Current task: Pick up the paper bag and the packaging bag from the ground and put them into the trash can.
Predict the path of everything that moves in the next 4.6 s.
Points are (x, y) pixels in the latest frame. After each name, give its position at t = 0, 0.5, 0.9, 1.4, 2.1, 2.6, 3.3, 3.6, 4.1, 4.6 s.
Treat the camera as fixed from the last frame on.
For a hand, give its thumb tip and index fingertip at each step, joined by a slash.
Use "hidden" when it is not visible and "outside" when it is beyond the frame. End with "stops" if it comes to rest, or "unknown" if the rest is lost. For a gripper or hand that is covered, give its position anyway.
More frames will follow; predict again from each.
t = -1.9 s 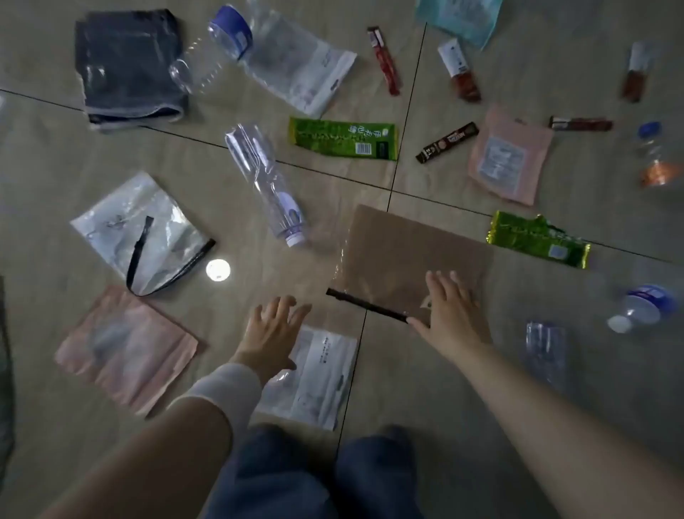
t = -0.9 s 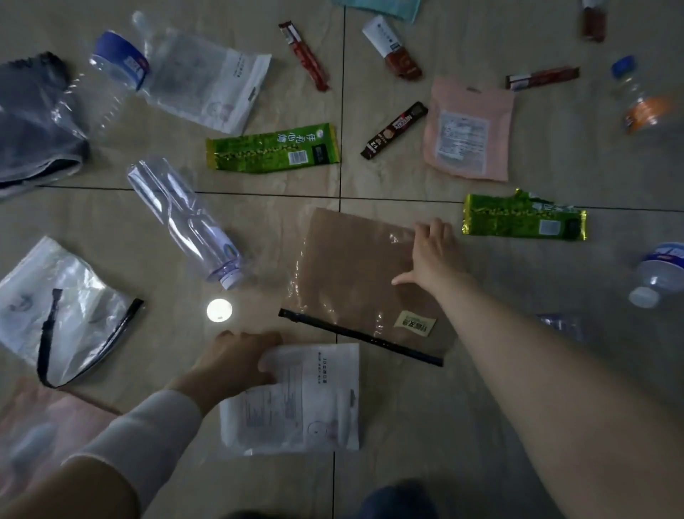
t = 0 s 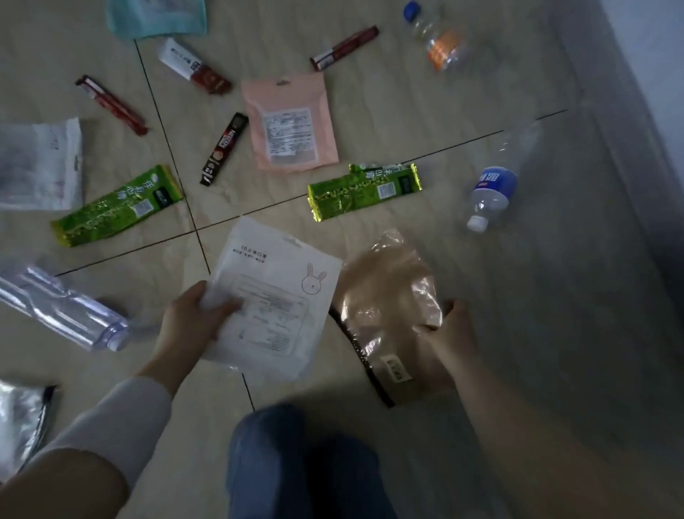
brown paper bag with black zip: (390, 319) (350, 288) (224, 253) (207, 236) outside outside outside hidden hidden hidden
white packaging bag with rabbit print: (273, 300) (120, 279) (50, 302) (77, 281) outside (41, 516) outside hidden hidden hidden
clear plastic bottle with white cap: (59, 307) (59, 307) (59, 307) (61, 300) outside outside outside outside hidden hidden
clear plastic bottle with white cap: (421, 333) (434, 384) (316, 315) hidden hidden hidden hidden hidden hidden hidden
clear bag with black zip strip: (21, 423) (21, 423) (21, 423) (21, 423) (21, 423) outside hidden hidden hidden hidden
left hand: (241, 298)/(230, 304) (96, 288)/(90, 292) (28, 309)/(37, 320) (80, 288)/(37, 316) outside outside outside unknown
right hand: (411, 328)/(440, 309) (354, 314)/(397, 284) (242, 266)/(270, 227) (223, 250)/(244, 219) outside outside outside unknown

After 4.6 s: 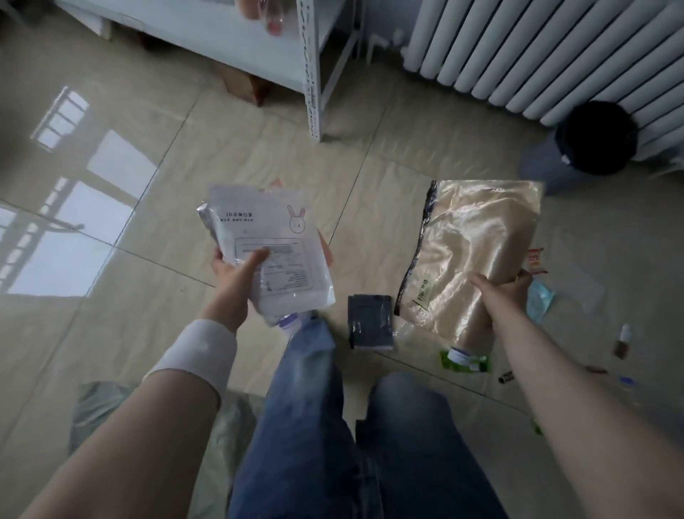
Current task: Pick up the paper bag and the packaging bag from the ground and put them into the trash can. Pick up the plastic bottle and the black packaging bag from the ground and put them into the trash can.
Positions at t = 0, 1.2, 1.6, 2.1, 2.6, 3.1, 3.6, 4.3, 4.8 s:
brown paper bag with black zip: (470, 262) (659, 109) outside outside (621, 135) (616, 141) (609, 149) (609, 149) hidden
white packaging bag with rabbit print: (273, 251) outside outside outside (648, 89) (639, 105) (669, 100) (647, 140) hidden
clear plastic bottle with white cap: (251, 264) (483, 46) outside (641, 34) (620, 98) hidden hidden hidden hidden
clear plastic bottle with white cap: (460, 355) hidden (609, 125) (669, 106) (596, 139) hidden hidden hidden hidden
pale pink plastic bag: (325, 251) (531, 47) hidden hidden hidden hidden hidden hidden hidden
left hand: (268, 248)/(232, 246) outside outside (683, 22)/(659, 11) (633, 109)/(610, 100) (626, 122)/(615, 105) (635, 125)/(646, 119) (546, 236)/(569, 248) (450, 296)/(465, 314)
right hand: (470, 271)/(509, 266) (659, 105)/outside outside outside (634, 115)/(623, 149) (629, 130)/(634, 156) (623, 156)/(640, 163) (486, 251)/(498, 275) (402, 299)/(396, 326)

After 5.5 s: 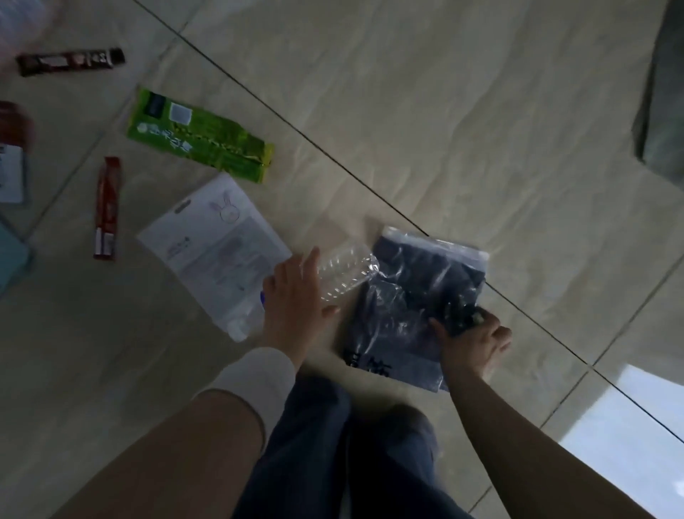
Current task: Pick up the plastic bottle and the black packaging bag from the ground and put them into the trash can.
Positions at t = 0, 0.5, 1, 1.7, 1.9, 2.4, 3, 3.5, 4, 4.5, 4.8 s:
black packaging bag: (417, 308) (399, 233) (209, 178) (213, 120) (144, 51) (101, 97) (45, 125) (75, 147) outside outside outside
plastic bottle with blue label: (321, 280) (177, 313) (190, 259) (132, 278) outside (92, 201) (24, 230) outside outside outside outside
white packaging bag with rabbit print: (217, 251) (217, 251) (189, 278) (165, 273) (57, 245) (101, 257) (41, 344) (38, 249) outside outside outside
green snack wrapper: (200, 135) (200, 135) (132, 109) (124, 40) outside outside outside hidden hidden hidden hidden
red stick sachet: (107, 208) (107, 208) (107, 208) (107, 208) (107, 208) (105, 178) hidden hidden hidden hidden hidden
left hand: (336, 315)/(309, 255) (207, 277)/(177, 294) (177, 218)/(169, 250) (130, 231)/(102, 268) (8, 221)/outside (99, 176)/(48, 169) (26, 225)/outside outside outside outside outside
right hand: (429, 323)/(475, 320) (424, 222)/(438, 211) (210, 150)/(228, 123) (211, 81)/(216, 75) (132, 9)/outside (59, 52)/(70, 42) outside (5, 143)/(2, 151) outside outside outside

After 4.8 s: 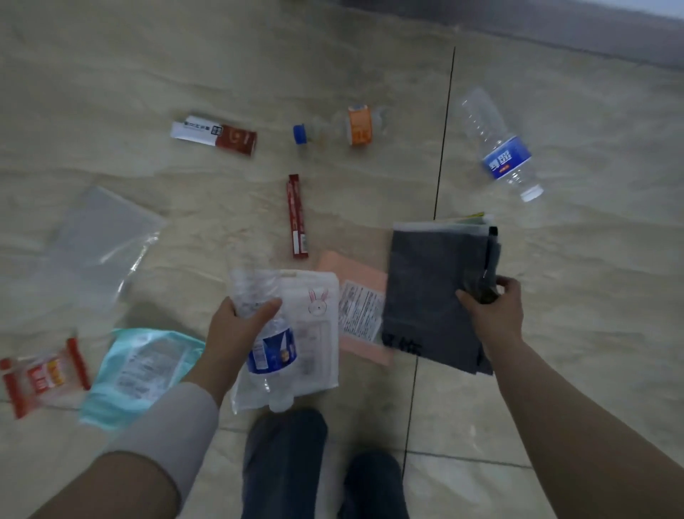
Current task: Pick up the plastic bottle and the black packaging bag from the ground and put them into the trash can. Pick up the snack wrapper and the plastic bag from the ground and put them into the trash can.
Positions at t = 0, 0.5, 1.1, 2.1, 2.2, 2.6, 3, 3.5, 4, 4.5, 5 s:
black packaging bag: (440, 296) (509, 408) outside hidden hidden outside outside outside outside outside hidden
plastic bottle with blue label: (265, 326) outside hidden hidden hidden outside outside outside outside outside hidden
white packaging bag with rabbit print: (302, 334) outside hidden hidden hidden outside outside outside outside outside hidden
torn green snack wrapper: (470, 218) hidden hidden hidden hidden outside hidden hidden hidden hidden hidden
right hand: (458, 291)/(487, 283) (625, 484)/(650, 430) unknown

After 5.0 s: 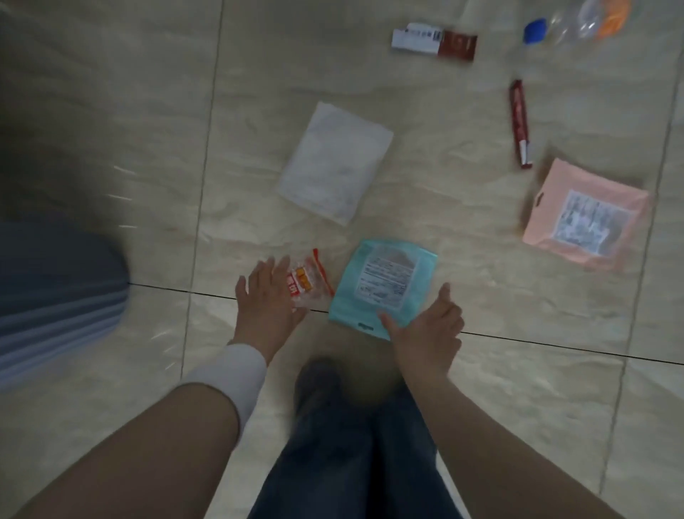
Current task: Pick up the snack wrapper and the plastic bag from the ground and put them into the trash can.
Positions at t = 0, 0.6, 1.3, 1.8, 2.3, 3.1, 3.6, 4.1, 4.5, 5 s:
red and clear snack wrapper: (305, 279) (318, 278) (343, 170) (351, 160) (477, 128) (467, 38) (456, 53) outside outside outside
teal plastic bag: (384, 287) (439, 279) (511, 152) (498, 162) (582, 220) (633, 101) (561, 83) (660, 66) outside outside
clear plastic bag: (335, 162) (335, 162) (346, 149) (368, 170) (490, 151) (447, 76) (450, 92) (517, 25) outside outside
pink packaging bag with label: (586, 215) (586, 215) (586, 215) (586, 215) (527, 211) (567, 109) (545, 104) (587, 64) outside outside
red stick sachet: (519, 123) (519, 123) (519, 123) (525, 106) (646, 171) (675, 34) (518, 53) outside outside outside
white and brown sachet: (434, 42) (434, 42) (434, 42) (434, 42) (434, 42) (413, 42) (400, 42) hidden hidden hidden
small bottle with orange label: (579, 21) (579, 21) (579, 21) (579, 21) (579, 21) (579, 21) (542, 42) hidden hidden hidden
left hand: (308, 302)/(281, 252) (326, 269)/(317, 267) (359, 153)/(333, 158) (360, 150)/(345, 153) (489, 129)/(486, 125) (472, 40)/(458, 17) (453, 60)/(446, 35) outside outside outside
right hand: (380, 309)/(451, 285) (440, 280)/(450, 286) (507, 142)/(528, 149) (507, 155)/(521, 160) (592, 211)/(635, 219) (645, 84)/(649, 83) (584, 76)/(572, 46) (682, 43)/outside outside outside

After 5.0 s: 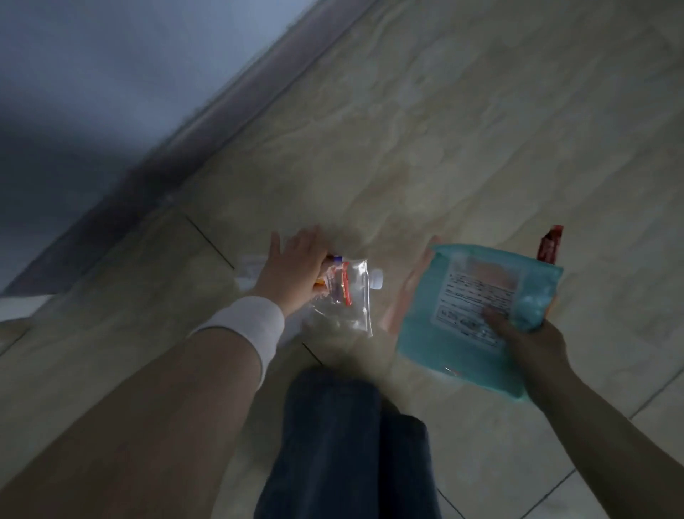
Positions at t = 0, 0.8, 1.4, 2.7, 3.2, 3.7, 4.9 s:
red and clear snack wrapper: (333, 284) hidden hidden hidden hidden hidden outside
teal plastic bag: (479, 316) outside hidden hidden hidden hidden outside
clear plastic bag: (333, 305) hidden hidden hidden hidden hidden outside
pink packaging bag with label: (406, 294) outside hidden hidden hidden hidden hidden
red stick sachet: (549, 244) hidden hidden hidden hidden hidden outside
plastic bottle with blue label: (315, 275) hidden hidden hidden hidden hidden outside

